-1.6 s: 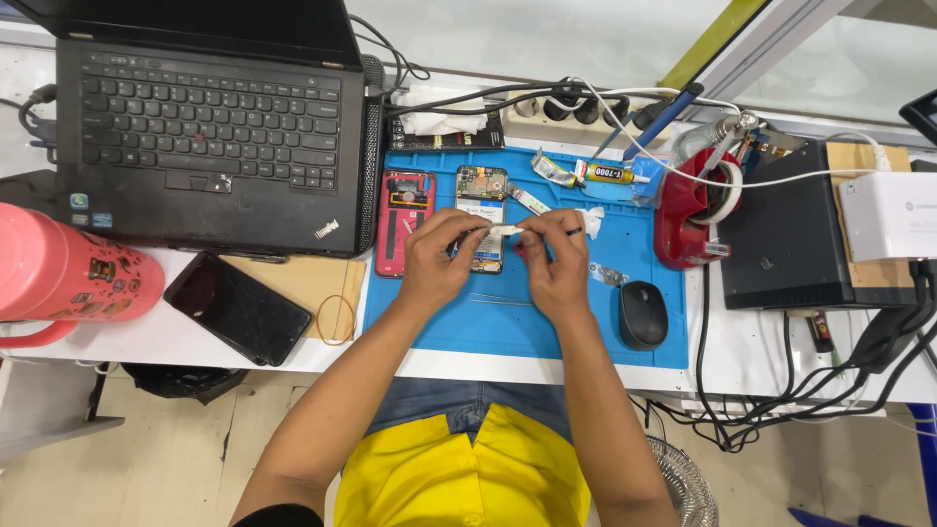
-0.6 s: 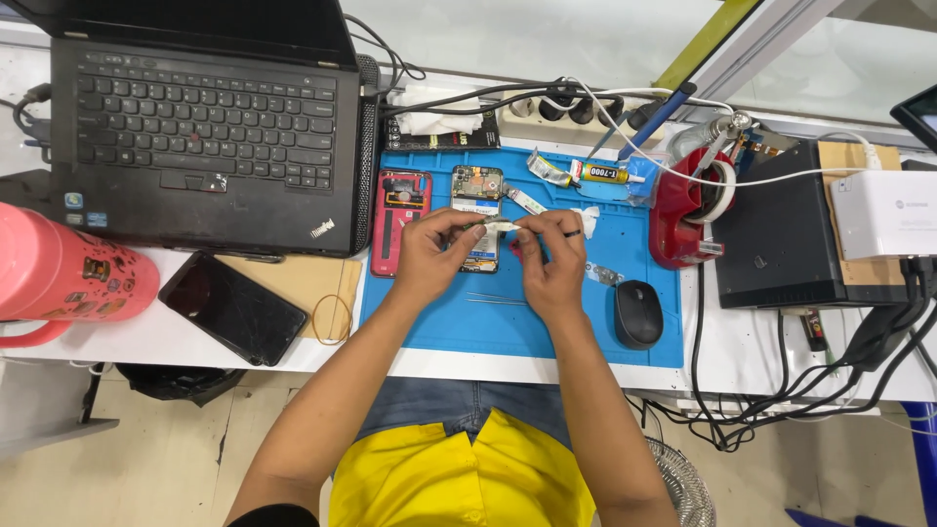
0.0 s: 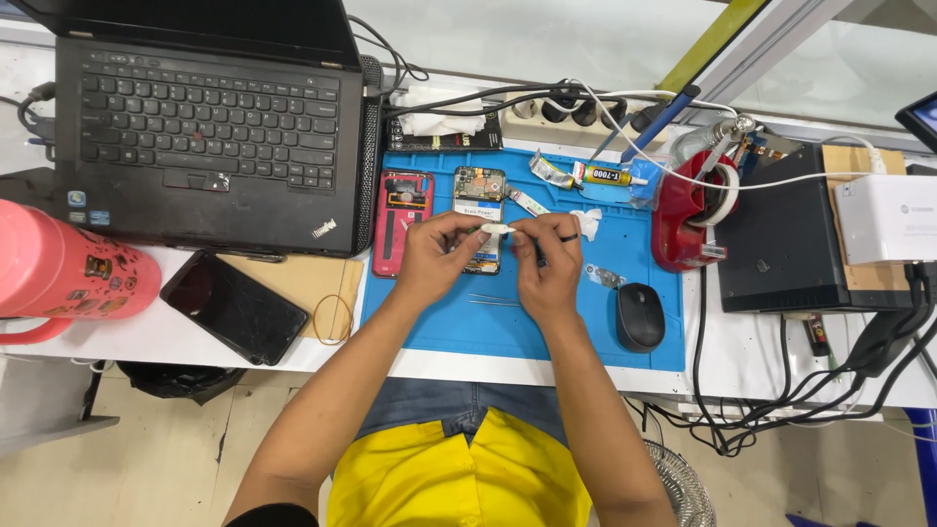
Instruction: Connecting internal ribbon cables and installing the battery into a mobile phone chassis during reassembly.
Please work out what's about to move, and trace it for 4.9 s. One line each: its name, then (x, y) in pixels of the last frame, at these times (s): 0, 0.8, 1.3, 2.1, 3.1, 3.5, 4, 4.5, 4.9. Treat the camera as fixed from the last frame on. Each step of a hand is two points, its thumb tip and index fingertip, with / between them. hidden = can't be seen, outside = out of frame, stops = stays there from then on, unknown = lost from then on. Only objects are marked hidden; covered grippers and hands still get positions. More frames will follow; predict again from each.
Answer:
small white squeeze tube: (498, 228) (517, 219) (507, 220) (521, 216) (511, 220) (497, 229) (494, 230) (513, 232) (520, 229)
left hand: (485, 233)/(487, 222) (482, 233)/(485, 223) (480, 230)/(482, 219) (486, 228)/(492, 221) (474, 224)/(476, 202) (477, 226)/(477, 211) (473, 223)/(473, 209) (484, 235)/(486, 217) (480, 231)/(485, 217)
right hand: (523, 226)/(509, 233) (540, 223)/(527, 224) (528, 224)/(518, 226) (546, 226)/(525, 224) (507, 235)/(514, 218) (517, 231)/(510, 236) (515, 229)/(506, 236) (513, 230)/(506, 229) (528, 233)/(518, 229)

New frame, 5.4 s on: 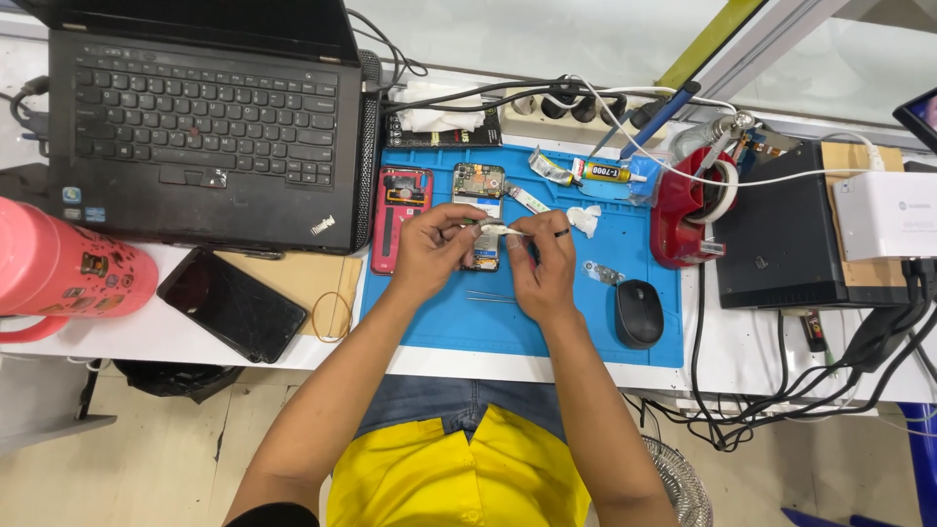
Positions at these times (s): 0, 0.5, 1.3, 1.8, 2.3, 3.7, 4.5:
small white squeeze tube: (501, 230) (507, 230) (516, 226) (522, 225) (509, 228) (510, 224) (503, 221)
right hand: (519, 230)/(507, 235) (528, 230)/(515, 238) (533, 226)/(525, 231) (544, 225)/(530, 231) (528, 230)/(517, 234) (534, 226)/(516, 229) (528, 224)/(511, 225)

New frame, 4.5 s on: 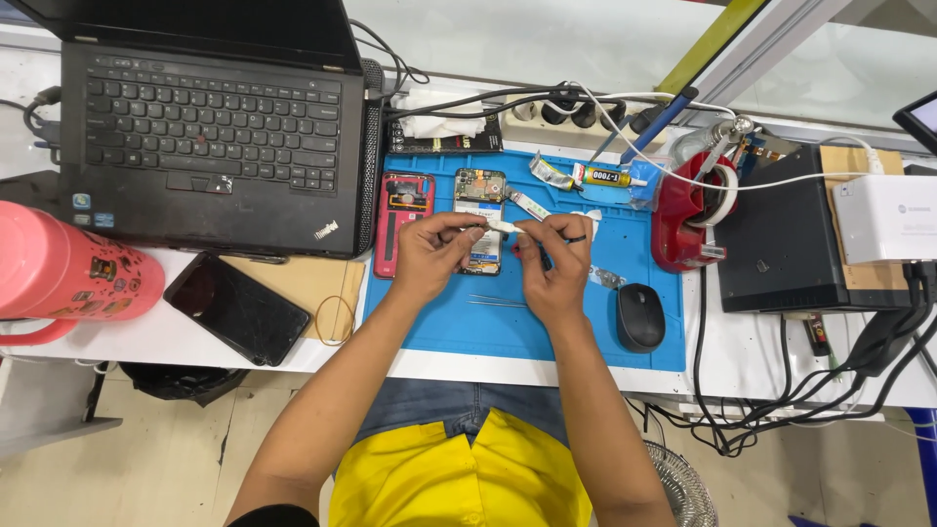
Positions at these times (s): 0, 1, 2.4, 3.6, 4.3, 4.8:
small white squeeze tube: (504, 225) (550, 216) hidden hidden hidden hidden
right hand: (528, 228)/(511, 230) (561, 218)/(548, 215) (502, 225)/(504, 209) (496, 229)/(507, 206) (506, 229)/(504, 221) (508, 229)/(505, 221)

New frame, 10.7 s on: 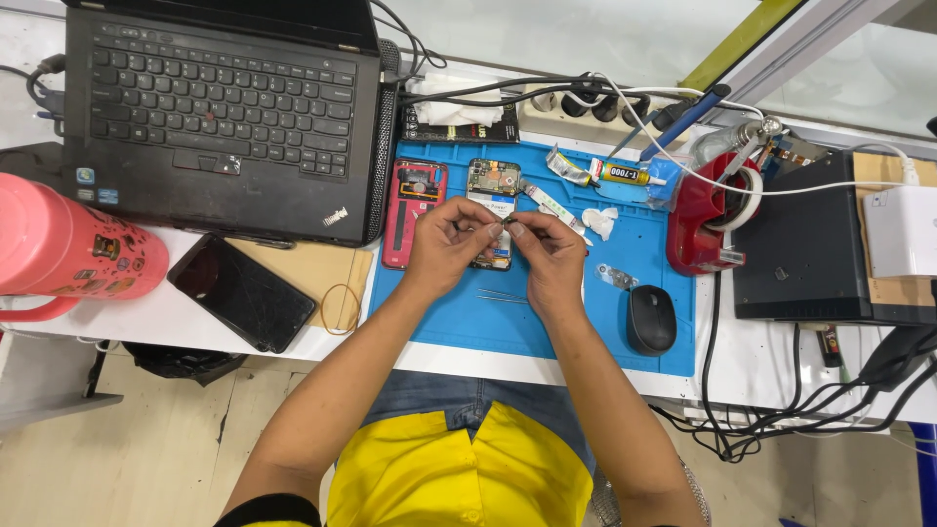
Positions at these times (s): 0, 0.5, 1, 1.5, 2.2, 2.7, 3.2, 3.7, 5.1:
right hand: (512, 220)/(514, 211) (510, 225)/(513, 215) (510, 226)/(513, 217) (509, 225)/(518, 206) (509, 227)/(510, 217) stops

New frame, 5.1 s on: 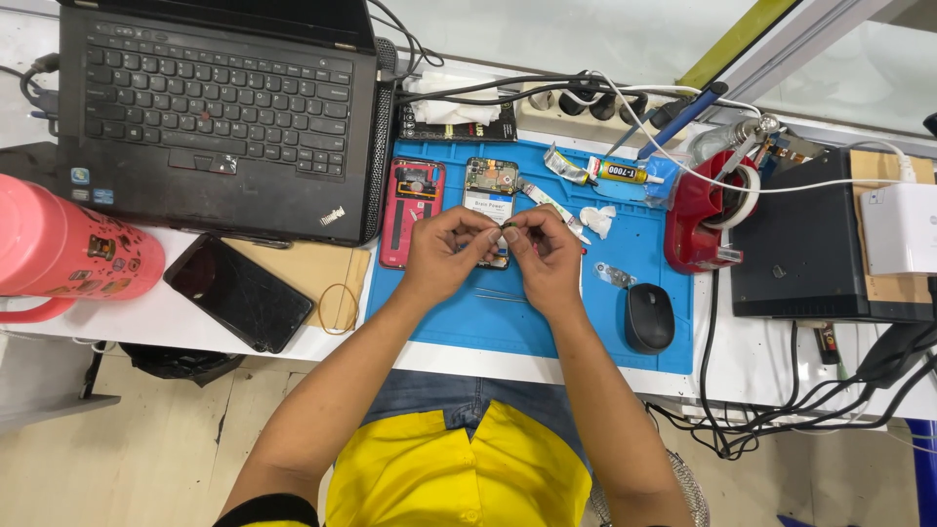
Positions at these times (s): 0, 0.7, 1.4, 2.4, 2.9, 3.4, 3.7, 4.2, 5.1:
left hand: (497, 233)/(497, 227) (493, 230)/(498, 232) (496, 229)/(499, 232) (491, 229)/(496, 222) (487, 225)/(487, 213) (496, 232)/(495, 220) (492, 230)/(492, 218) (493, 234)/(492, 219) (488, 225)/(485, 211)

